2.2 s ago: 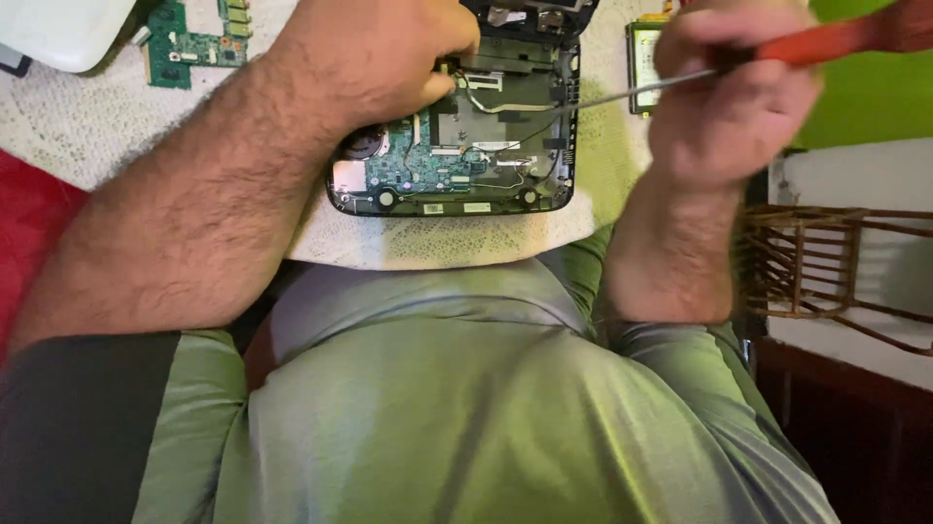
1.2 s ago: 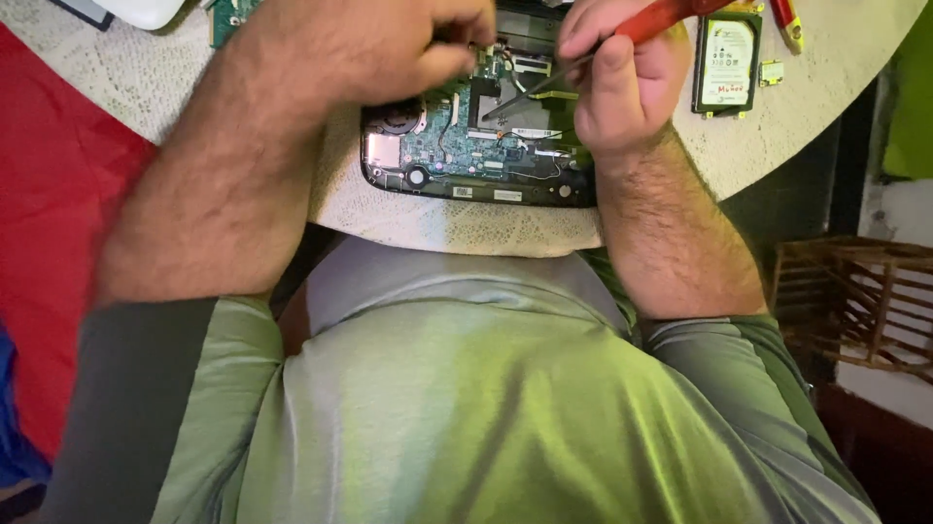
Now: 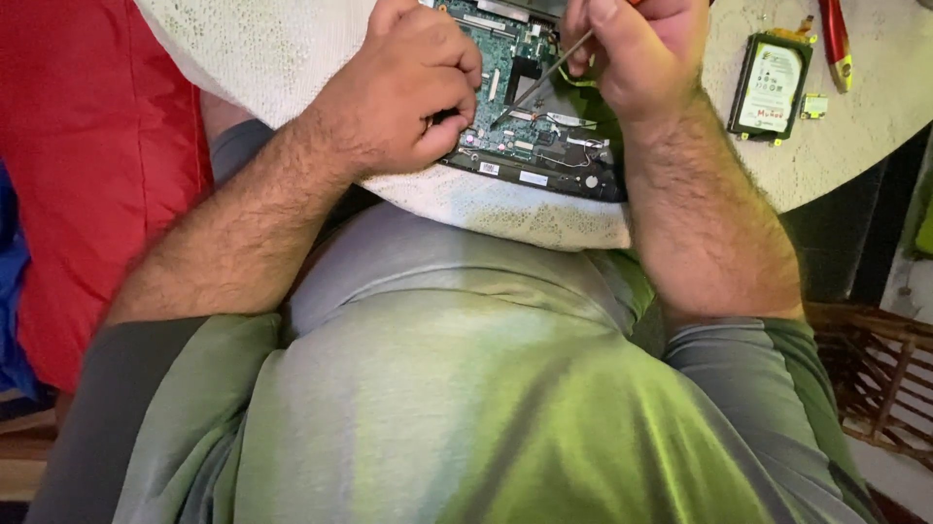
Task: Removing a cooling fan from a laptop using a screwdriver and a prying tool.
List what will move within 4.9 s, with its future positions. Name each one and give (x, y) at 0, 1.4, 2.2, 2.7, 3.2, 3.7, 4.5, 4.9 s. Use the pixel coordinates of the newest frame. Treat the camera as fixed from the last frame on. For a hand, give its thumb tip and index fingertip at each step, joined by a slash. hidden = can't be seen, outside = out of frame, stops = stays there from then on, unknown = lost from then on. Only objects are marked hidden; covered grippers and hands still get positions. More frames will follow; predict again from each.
red-handled screwdriver: (577, 44) (640, 43) (615, 80) (559, 108) (572, 100) (568, 145) (580, 127) (603, 132)
left hand: (463, 106)/(457, 123) (465, 127)/(436, 118) (469, 122)/(445, 112) (536, 135)/(542, 118) (546, 144)/(528, 139) (530, 137)/(528, 149) (544, 144)/(533, 147) (555, 165)/(538, 141)
right hand: outside/(577, 31) (599, 47)/(598, 79) (555, 98)/(567, 107) (531, 144)/(478, 115) (552, 134)/(583, 93) (567, 123)/(534, 145) (555, 143)/(531, 120) (565, 170)/(620, 81)

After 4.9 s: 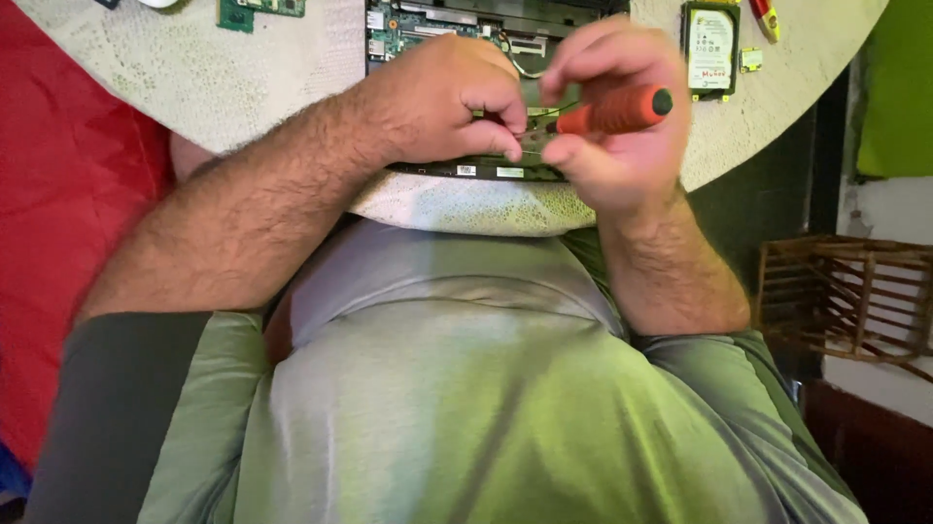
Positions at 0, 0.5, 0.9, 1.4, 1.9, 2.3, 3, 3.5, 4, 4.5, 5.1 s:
red-handled screwdriver: (577, 119) (544, 117) (544, 102) (558, 92) (598, 118) (624, 116) (653, 99) (659, 107) (660, 107) (565, 174) (523, 179)
left hand: (530, 156)/(510, 136) (536, 162)/(506, 133) (519, 128)/(525, 136) (525, 147)/(504, 117) (466, 60)/(476, 64) (469, 84)/(485, 80) (474, 115)/(495, 102) (496, 108)/(495, 112) (499, 118)/(497, 114) (510, 128)/(497, 123) (509, 149)/(494, 139)
right hand: (548, 160)/(584, 69) (618, 127)/(609, 69) (636, 93)/(626, 31) (523, 106)/(561, 32) (554, 124)/(575, 77) (581, 123)/(611, 76) (611, 102)/(644, 60) (613, 108)/(651, 71) (618, 109)/(655, 74) (540, 165)/(538, 143) (509, 133)/(502, 140)

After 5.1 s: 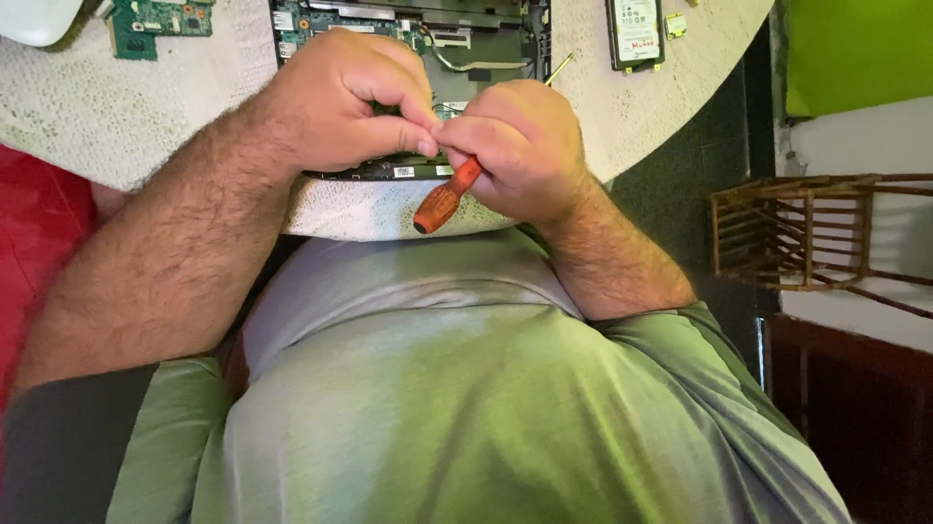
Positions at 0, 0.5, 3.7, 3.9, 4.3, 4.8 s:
red-handled screwdriver: (466, 175) (611, 80) outside (456, 15) (459, 51) (457, 79)
left hand: (448, 145)/(431, 138) (445, 116)/(424, 118) (303, 1)/outside outside/(187, 0) (289, 16)/outside (293, 24)/outside
right hand: (444, 130)/(439, 137) (581, 50)/(585, 58) outside/(326, 10) outside/(336, 17) (356, 28)/(335, 29) (381, 48)/(352, 53)

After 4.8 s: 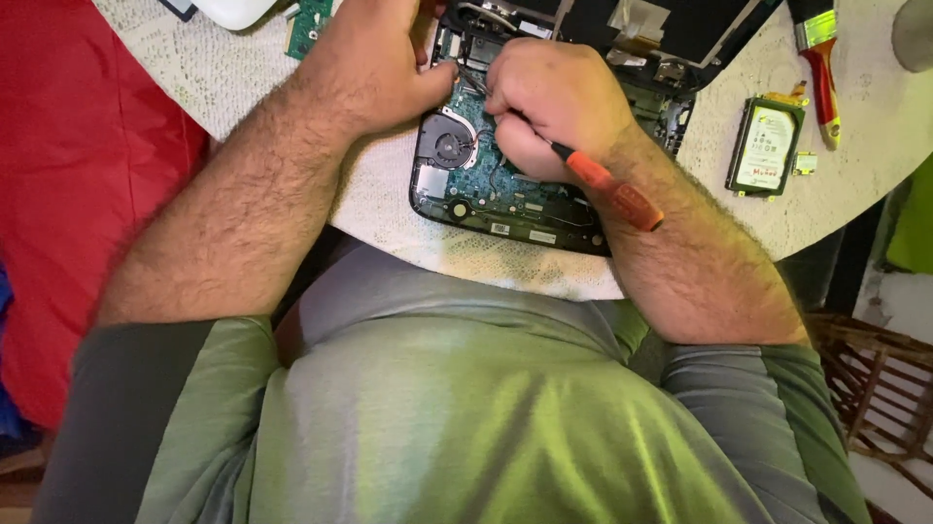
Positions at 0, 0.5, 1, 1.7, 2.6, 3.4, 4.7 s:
red-handled screwdriver: (577, 163) (575, 172) (574, 171) (580, 179) (567, 188) (558, 190) (587, 179)
right hand: (516, 113)/(490, 111) (517, 116)/(495, 111) (516, 117)/(490, 112) (514, 122)/(492, 123) (512, 121)/(503, 126) (521, 124)/(526, 122) (532, 125)/(505, 115)

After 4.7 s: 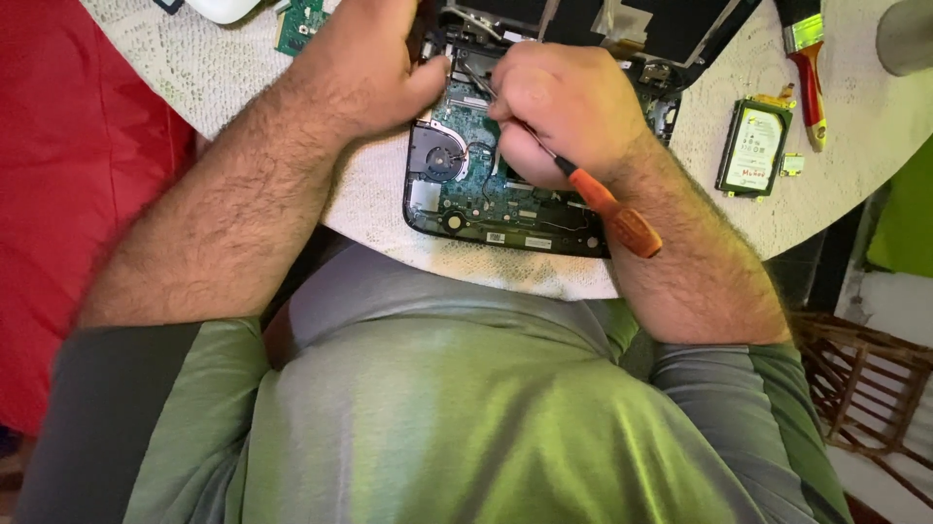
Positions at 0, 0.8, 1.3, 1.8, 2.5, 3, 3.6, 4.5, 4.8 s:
red-handled screwdriver: (580, 179) (585, 172) (615, 163) (687, 110) (649, 103) (620, 97) (538, 189) (466, 216) (447, 252)
left hand: (439, 62)/(435, 10) (430, 51)/(410, 19) (429, 24)/(398, 32) (455, 47)/(466, 28) (483, 83)/(474, 86) (436, 164)/(441, 140) (424, 207)/(421, 188) (423, 201)/(422, 186) (432, 214)/(452, 213)
right hand: (526, 125)/(499, 115) (530, 118)/(500, 108) (527, 96)/(531, 105) (613, 99)/(566, 109) unknown

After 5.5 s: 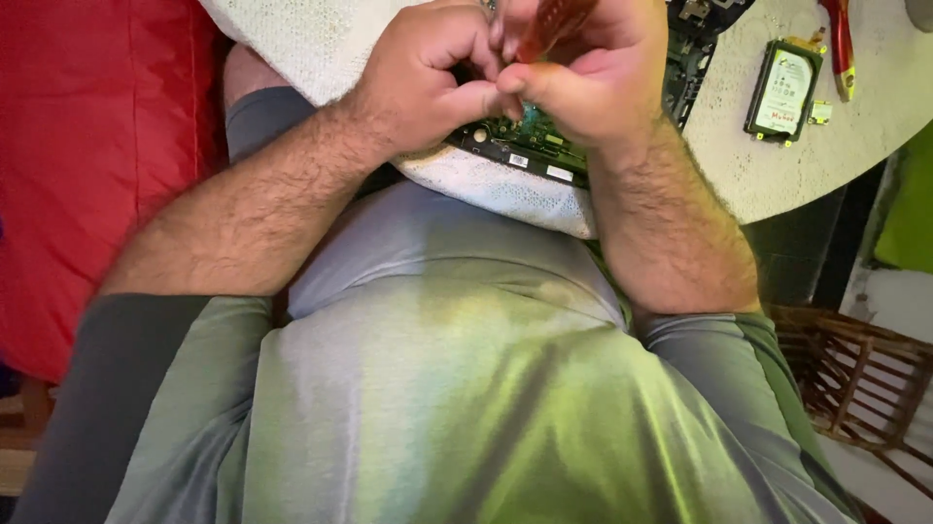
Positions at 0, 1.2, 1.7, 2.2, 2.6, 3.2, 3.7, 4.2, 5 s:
red-handled screwdriver: (534, 44) (524, 48) (516, 45) (480, 29) (500, 50) (497, 49) (545, 76) (550, 81) (548, 85)
left hand: (530, 101)/(492, 91) (509, 96)/(500, 99) (510, 95)/(491, 98) (498, 87)/(478, 98) (504, 95)/(503, 100) (508, 92)/(494, 92) (503, 107)/(502, 85) (462, 55)/(464, 58) (464, 66)/(475, 66)
right hand: (495, 75)/(510, 37) (536, 60)/(497, 80) (520, 72)/(487, 82) (578, 12)/(518, 5) (566, 26)/(506, 13) (512, 74)/(504, 27) (508, 92)/(503, 68) (512, 79)/(519, 92) (512, 85)/(517, 90)

